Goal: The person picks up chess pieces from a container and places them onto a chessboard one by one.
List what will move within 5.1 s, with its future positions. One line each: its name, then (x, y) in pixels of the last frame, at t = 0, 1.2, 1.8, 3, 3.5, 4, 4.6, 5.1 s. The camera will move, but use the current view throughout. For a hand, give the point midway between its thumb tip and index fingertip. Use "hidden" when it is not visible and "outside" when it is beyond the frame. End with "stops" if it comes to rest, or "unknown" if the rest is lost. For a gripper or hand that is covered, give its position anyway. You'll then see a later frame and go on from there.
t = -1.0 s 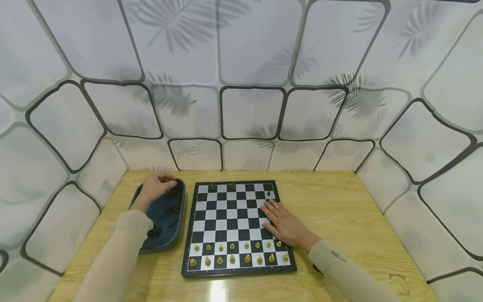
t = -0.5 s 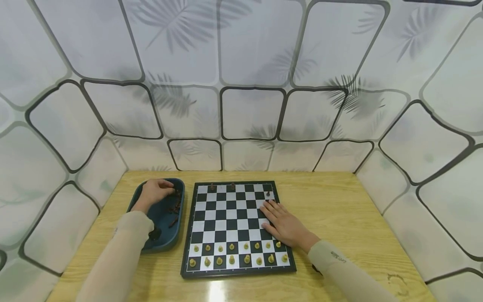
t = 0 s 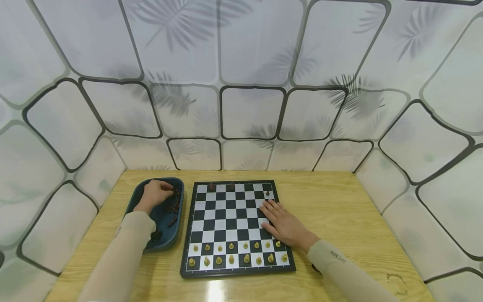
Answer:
dark brown chess pawn: hidden hidden (171, 188) (176, 180) (183, 176) (189, 175) (207, 178) (221, 180)
left hand: (173, 191) (172, 190) (172, 188) (176, 181) (185, 177) (193, 175) (209, 178) (224, 181)

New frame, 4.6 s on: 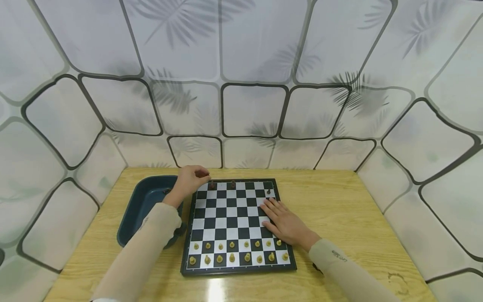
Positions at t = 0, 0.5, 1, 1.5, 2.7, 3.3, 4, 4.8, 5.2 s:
dark brown chess pawn: (208, 176) (222, 178) (239, 185) (249, 189) (261, 192) stops
left hand: (210, 176) (224, 179) (241, 187) (251, 189) (262, 191) (262, 192) (257, 185) (222, 171) (200, 171)

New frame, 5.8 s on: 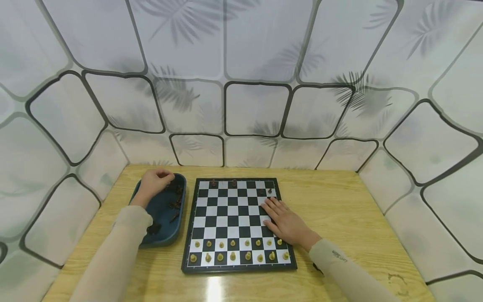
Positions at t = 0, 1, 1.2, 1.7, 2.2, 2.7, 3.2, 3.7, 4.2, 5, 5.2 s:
dark brown chess bishop: hidden hidden hidden (175, 188) (176, 185) (176, 184) (176, 183) (180, 173) (197, 169) (221, 177) (223, 178)
left hand: (174, 175) (172, 186) (173, 186) (175, 188) (177, 184) (178, 182) (177, 182) (181, 171) (199, 169) (223, 176) (224, 177)

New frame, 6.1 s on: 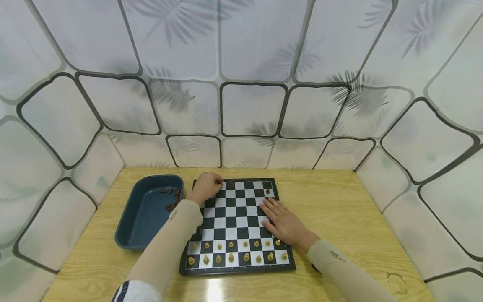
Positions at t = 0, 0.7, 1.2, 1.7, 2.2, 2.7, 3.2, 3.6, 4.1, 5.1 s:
left hand: (223, 183) (223, 183) (220, 175) (200, 165) (177, 170) (174, 183) (175, 191) (177, 194) (178, 194) (176, 184)

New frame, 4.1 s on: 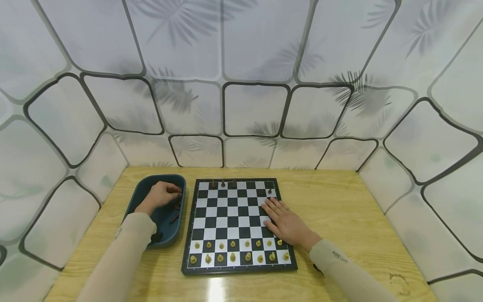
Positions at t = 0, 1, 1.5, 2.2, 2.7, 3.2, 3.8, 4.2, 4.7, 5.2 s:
dark brown chess pawn: (180, 195) (177, 186) (174, 179) (188, 174) (203, 177) (220, 178) (234, 182) (244, 184) (248, 189) (251, 191)
left hand: (181, 194) (178, 183) (175, 178) (188, 173) (204, 176) (221, 178) (236, 183) (245, 186) (249, 189) (253, 190)

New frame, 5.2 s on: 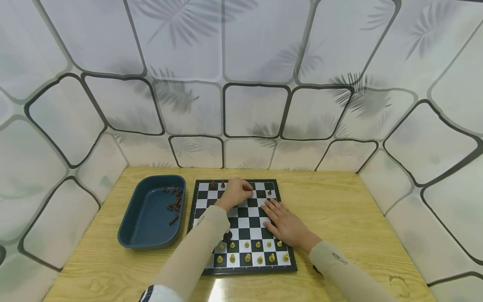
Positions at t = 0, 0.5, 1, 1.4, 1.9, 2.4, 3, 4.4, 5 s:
left hand: (253, 191) (254, 192) (254, 192) (249, 186) (223, 173) (196, 175) (180, 183) (180, 196) (178, 197)

